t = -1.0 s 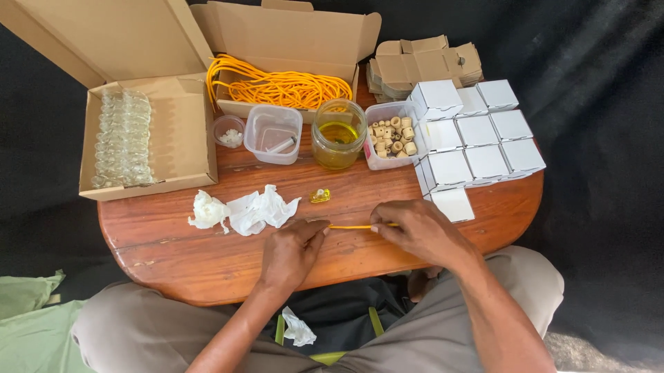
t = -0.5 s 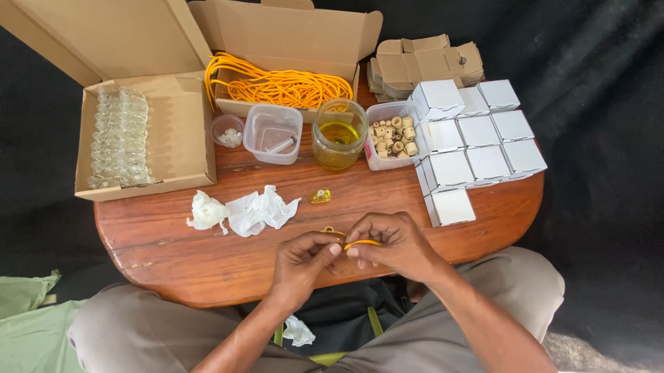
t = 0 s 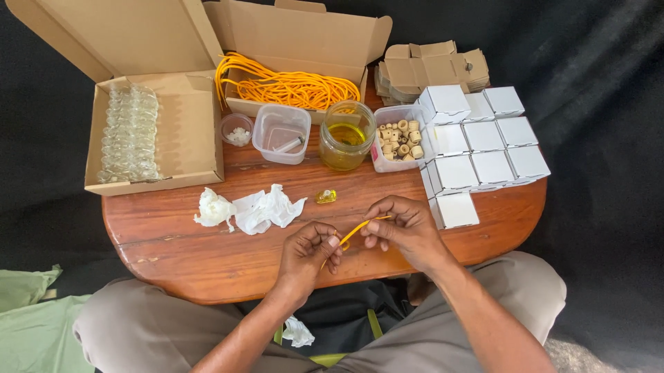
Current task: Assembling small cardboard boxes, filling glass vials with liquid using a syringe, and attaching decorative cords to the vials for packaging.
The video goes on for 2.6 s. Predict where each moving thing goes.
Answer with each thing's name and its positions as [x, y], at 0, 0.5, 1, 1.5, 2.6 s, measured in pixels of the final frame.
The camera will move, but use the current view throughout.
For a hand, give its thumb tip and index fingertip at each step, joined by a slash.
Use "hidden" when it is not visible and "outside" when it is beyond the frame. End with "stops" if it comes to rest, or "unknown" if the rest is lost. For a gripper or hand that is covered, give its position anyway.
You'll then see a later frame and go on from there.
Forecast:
short orange cord: [353, 232] [360, 253] [353, 251] [344, 244] [285, 232]
left hand: [336, 239]/[339, 237] [345, 243]/[346, 241] [341, 239]/[343, 235] [343, 241]/[345, 236] [231, 189]/[229, 193]
right hand: [367, 226]/[366, 218] [367, 217]/[365, 216] [346, 242]/[349, 216] [343, 245]/[356, 235] [332, 253]/[341, 261]

